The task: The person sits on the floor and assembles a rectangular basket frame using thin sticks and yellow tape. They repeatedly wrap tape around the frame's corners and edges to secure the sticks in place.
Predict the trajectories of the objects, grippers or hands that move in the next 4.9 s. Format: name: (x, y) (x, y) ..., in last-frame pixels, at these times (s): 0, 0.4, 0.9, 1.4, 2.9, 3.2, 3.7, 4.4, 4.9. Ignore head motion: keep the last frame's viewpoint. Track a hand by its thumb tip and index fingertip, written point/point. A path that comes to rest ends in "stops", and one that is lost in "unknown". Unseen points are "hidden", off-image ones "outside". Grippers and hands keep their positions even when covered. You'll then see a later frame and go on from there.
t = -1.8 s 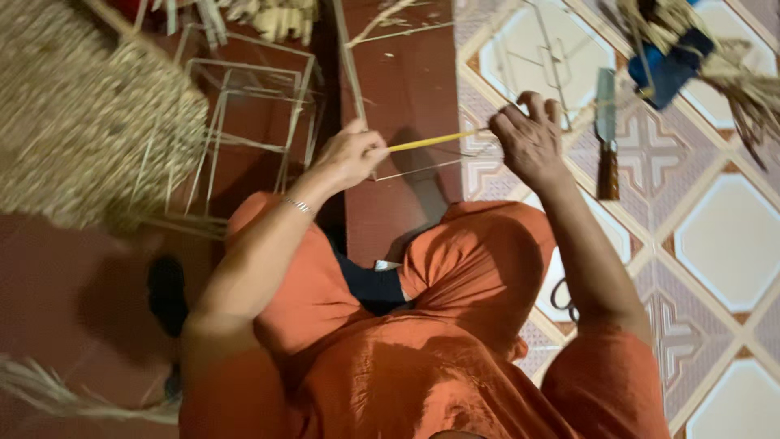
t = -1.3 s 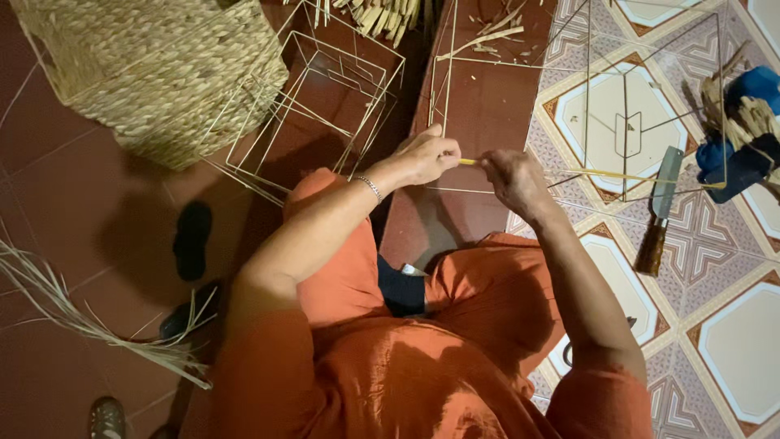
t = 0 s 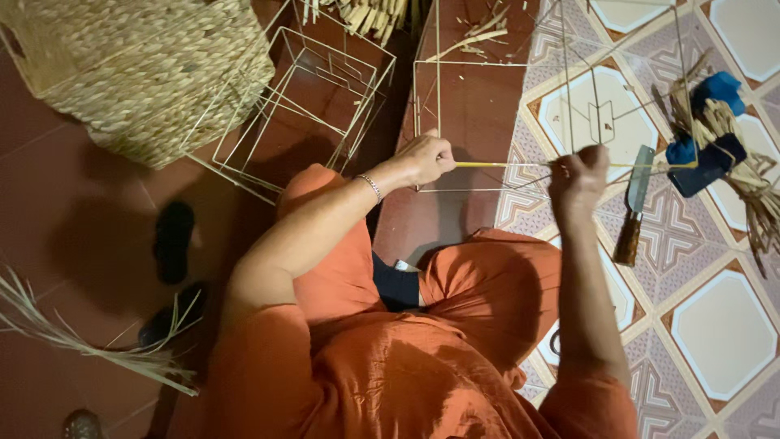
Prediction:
rectangular wire basket frame: (555, 88) (550, 88) (545, 92) (544, 102) (511, 105) (504, 102) (483, 102) (503, 110) (518, 120)
roll of yellow tape: hidden hidden (423, 164) (401, 177) (418, 224) (459, 215) (466, 210) (510, 194) (500, 177)
left hand: (452, 165)/(443, 167) (447, 159)/(440, 156) (440, 167)/(446, 138) (426, 152)/(424, 151) (419, 243)/(407, 232) (445, 231)/(453, 213) (452, 237)/(461, 214) (510, 197)/(505, 197) (512, 172)/(494, 177)
right hand: (555, 161)/(559, 166) (456, 168)/(453, 154) (451, 157)/(458, 166) (452, 153)/(454, 154) (455, 224)/(465, 228) (488, 190)/(508, 206) (522, 196)/(511, 193) (548, 206)/(548, 199) (571, 213)/(574, 207)

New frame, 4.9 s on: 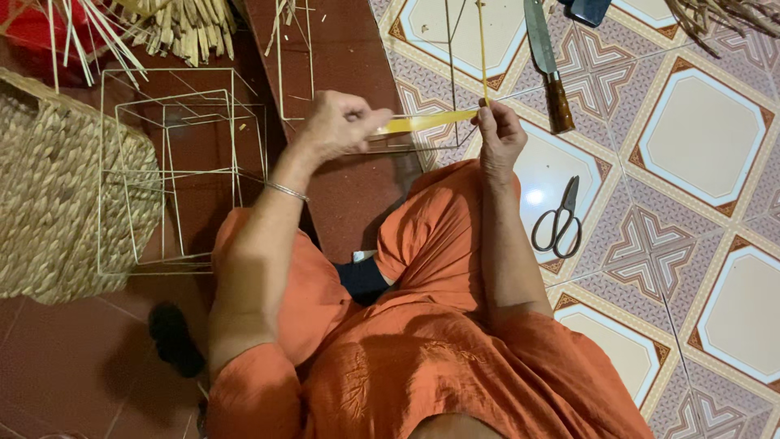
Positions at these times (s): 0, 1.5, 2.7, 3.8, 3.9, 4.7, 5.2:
rectangular wire basket frame: (380, 51) (379, 46) (381, 59) (382, 59) (380, 59) (364, 36) (346, 30)
roll of yellow tape: (378, 128) (249, 120) (291, 174) (298, 172) (297, 171) hidden hidden
left hand: (385, 116)/(374, 130) (285, 113)/(270, 96) (354, 165)/(341, 166) (364, 161)/(348, 163) (362, 161)/(349, 164) (389, 149)/(377, 156) (420, 121)/(413, 90)
right hand: (485, 112)/(485, 103) (489, 101)/(488, 94) (461, 102)/(462, 98) (420, 112)/(423, 106) (420, 116)/(424, 110) (442, 82)/(431, 95) (427, 87)/(419, 94)

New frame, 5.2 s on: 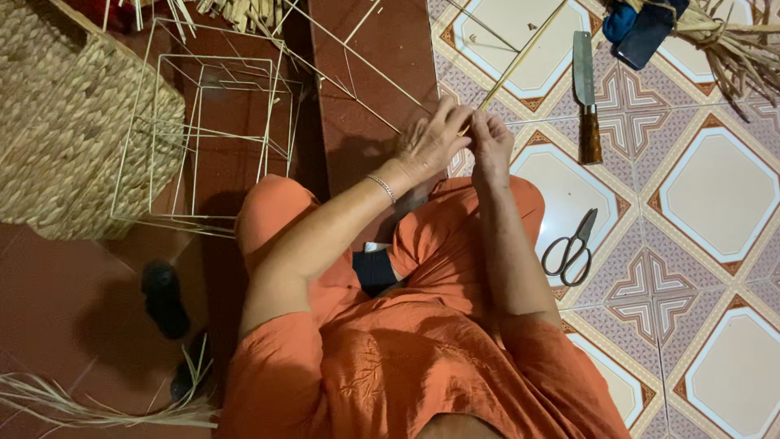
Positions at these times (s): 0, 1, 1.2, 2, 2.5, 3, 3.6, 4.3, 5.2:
rectangular wire basket frame: (414, 43) (434, 69) (435, 71) (461, 61) (475, 71) (480, 73) (474, 70) (484, 71) (452, 61)
roll of yellow tape: hidden (488, 174) (490, 181) (479, 153) (392, 146) (327, 107) (298, 71) hidden (318, 166)
left hand: (466, 142)/(467, 112) (470, 197)/(469, 177) (486, 216)/(491, 196) (485, 164)/(461, 163) (409, 140)/(403, 150) (324, 94)/(316, 103) (330, 68)/(298, 73) (333, 70)/(329, 53) (348, 132)/(337, 143)
right hand: (477, 111)/(467, 116) (540, 120)/(523, 134) (545, 125)/(527, 140) (584, 148)/(579, 146) (605, 150)/(600, 150) (616, 146)/(610, 147) (613, 145)/(606, 144) (613, 146)/(606, 147) (608, 100)/(596, 96)

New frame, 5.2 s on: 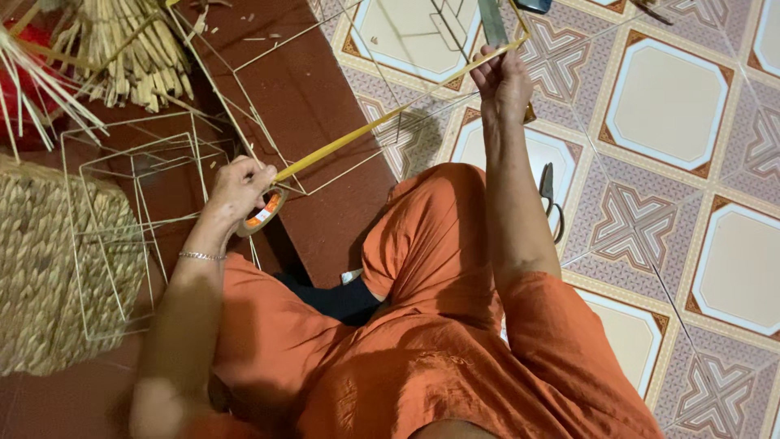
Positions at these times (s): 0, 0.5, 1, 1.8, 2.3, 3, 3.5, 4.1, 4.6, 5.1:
rectangular wire basket frame: (347, 67) (350, 70) (345, 69) (348, 82) (354, 81) (361, 79) (352, 82) (351, 75) (354, 82) (348, 76)
roll of yellow tape: (258, 210) (257, 211) (257, 211) (262, 216) (275, 216) stops
left hand: (274, 168)/(269, 182) (272, 170)/(266, 185) (271, 169)/(264, 184) (276, 173)/(268, 189) (288, 175)/(276, 187) (291, 170)/(275, 167) (286, 176)/(289, 173) (298, 181)/(293, 177) (298, 180)/(294, 174) (300, 180)/(291, 180)
right hand: (513, 49)/(502, 49) (479, 56)/(474, 69) (474, 66)/(466, 75) (462, 67)/(459, 76) (393, 109)/(391, 120) (326, 146)/(327, 140) (320, 149)/(319, 138) (394, 117)/(394, 120) (434, 73)/(439, 81) (413, 86)/(404, 90)

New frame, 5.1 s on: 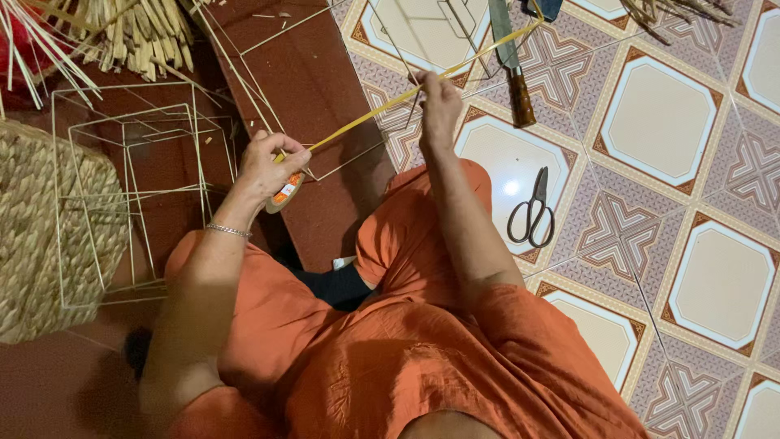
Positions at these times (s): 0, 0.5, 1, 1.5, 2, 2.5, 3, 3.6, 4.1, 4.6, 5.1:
rectangular wire basket frame: (366, 59) (366, 57) (366, 65) (373, 52) (359, 47) (327, 67) (330, 74) (362, 70) (383, 70) (386, 58) (386, 59)
roll of yellow tape: (283, 190) (287, 193) (292, 198) (298, 189) (304, 180) (366, 179) (367, 173) (384, 153) (319, 140) (247, 117) (253, 97)
left hand: (308, 158)/(298, 157) (311, 160)/(300, 162) (315, 165)/(305, 168) (313, 157)/(303, 160) (319, 176)/(321, 156) (366, 211)/(356, 187) (380, 206)/(359, 204) (371, 166)/(372, 165) (303, 128)/(308, 136) (265, 113)/(243, 117) (276, 89)/(250, 83)
right hand: (427, 76)/(418, 80) (490, 42)/(475, 42) (509, 29)/(488, 42) (337, 158)/(332, 157) (336, 139)/(337, 145) (400, 112)/(404, 126) (416, 108)/(414, 122) (450, 128)/(451, 125) (479, 119)/(479, 116) (477, 114)/(479, 110) (477, 113)/(479, 109)

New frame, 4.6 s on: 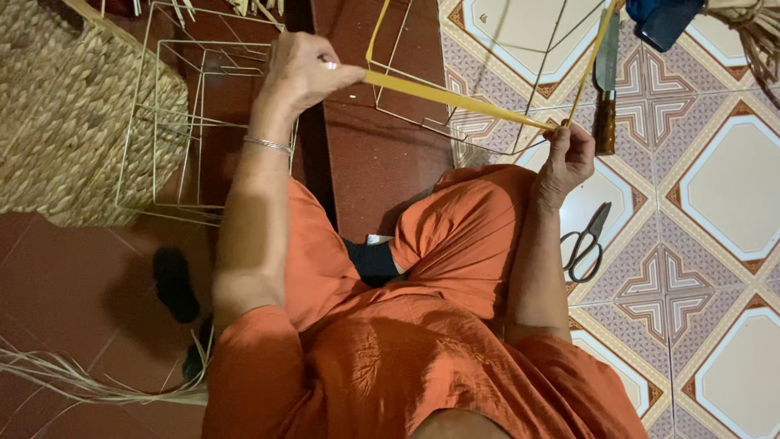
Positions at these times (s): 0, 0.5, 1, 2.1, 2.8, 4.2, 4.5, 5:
rectangular wire basket frame: (487, 51) (490, 52) (489, 58) (479, 59) (477, 68) (487, 6) (481, 7) (475, 8)
roll of yellow tape: (339, 76) (346, 58) hidden hidden hidden hidden hidden hidden
left hand: (357, 76)/(334, 75) (371, 55)/(347, 43) (388, 94)/(383, 93) (393, 115)/(386, 111) (410, 116)/(404, 115) (415, 135)/(404, 132) (427, 122)/(419, 124) (440, 106)/(442, 108)
right hand: (564, 131)/(566, 128) (566, 130)/(568, 127) (581, 125)/(592, 126) (569, 106)/(578, 111) (558, 105)/(590, 74) (478, 118)/(484, 127) (488, 110)/(492, 109) (515, 95)/(528, 97)

